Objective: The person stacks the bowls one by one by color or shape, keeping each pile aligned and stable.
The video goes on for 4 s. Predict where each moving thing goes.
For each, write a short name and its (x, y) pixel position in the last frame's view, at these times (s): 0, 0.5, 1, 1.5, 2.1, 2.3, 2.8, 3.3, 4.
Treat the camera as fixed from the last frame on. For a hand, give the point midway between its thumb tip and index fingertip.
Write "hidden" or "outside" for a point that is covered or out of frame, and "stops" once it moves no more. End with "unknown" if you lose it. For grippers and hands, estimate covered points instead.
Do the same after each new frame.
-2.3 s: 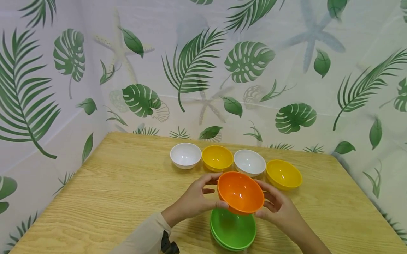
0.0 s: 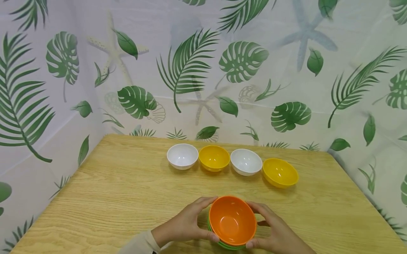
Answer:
left hand: (225, 209) (224, 207) (224, 207) (224, 205) (213, 183) (202, 176) (184, 164) (177, 158) (169, 151)
right hand: (247, 211) (247, 212) (248, 212) (251, 196) (250, 181) (246, 178) (238, 173) (234, 169) (232, 166)

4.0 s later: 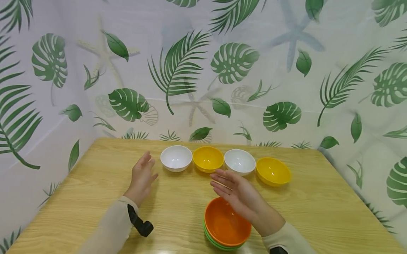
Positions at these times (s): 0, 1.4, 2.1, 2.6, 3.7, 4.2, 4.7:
white plastic bowl: (176, 158) (176, 158) (175, 158) (176, 159) (189, 163) (191, 163) (194, 162)
left hand: (163, 153) (173, 156) (173, 156) (173, 156) (185, 156) (186, 156) (190, 156)
right hand: (226, 167) (216, 168) (218, 166) (217, 166) (216, 163) (213, 166) (214, 166)

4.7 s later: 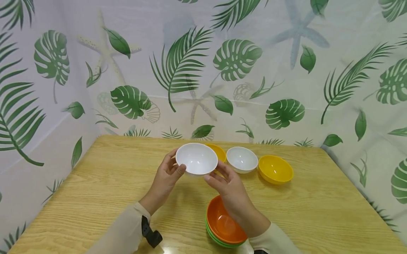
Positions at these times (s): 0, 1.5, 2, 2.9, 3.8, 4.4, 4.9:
white plastic bowl: (196, 160) (213, 166) (223, 175) (233, 194) (232, 207) (231, 213) (231, 216)
left hand: (192, 154) (202, 159) (213, 167) (223, 182) (225, 196) (225, 202) (223, 205)
right hand: (216, 164) (231, 165) (240, 171) (248, 189) (246, 202) (246, 207) (245, 210)

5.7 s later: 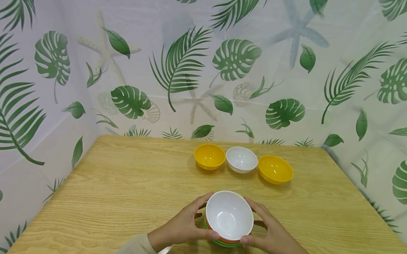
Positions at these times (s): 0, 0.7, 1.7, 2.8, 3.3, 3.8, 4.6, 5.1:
left hand: (222, 203) (221, 204) (218, 174) (225, 151) (225, 152) (222, 153) stops
right hand: (244, 208) (246, 202) (261, 186) (255, 169) (251, 166) (250, 163) (251, 164) (255, 164)

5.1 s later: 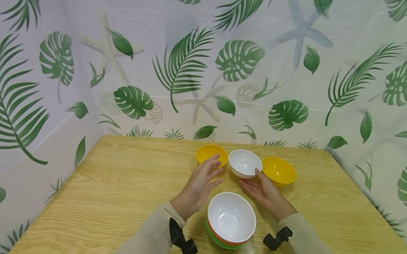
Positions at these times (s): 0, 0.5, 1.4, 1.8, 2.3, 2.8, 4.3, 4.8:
white plastic bowl: (245, 164) (244, 164) (237, 162) (234, 162) (230, 164) (229, 165) (230, 167) (231, 171)
left hand: (223, 154) (224, 154) (221, 155) (219, 156) (221, 157) (220, 159) (223, 164) (224, 164)
right hand: (257, 165) (258, 164) (251, 165) (249, 166) (246, 166) (245, 168) (247, 167) (249, 171)

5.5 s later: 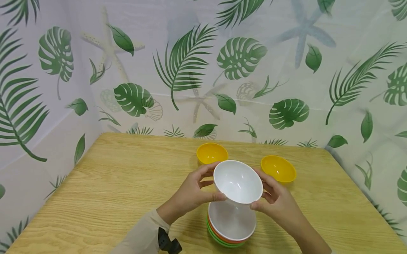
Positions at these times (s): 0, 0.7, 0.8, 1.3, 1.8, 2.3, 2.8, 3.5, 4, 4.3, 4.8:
white plastic bowl: (238, 183) (234, 202) (234, 204) (233, 210) (233, 213) stops
left hand: (229, 172) (226, 190) (226, 192) (225, 198) (226, 201) (226, 201) (225, 201) (226, 201) (223, 197) (217, 177) (204, 159)
right hand: (253, 181) (250, 198) (250, 199) (248, 205) (247, 208) (248, 206) (247, 206) (247, 206) (255, 194) (258, 182) (259, 168)

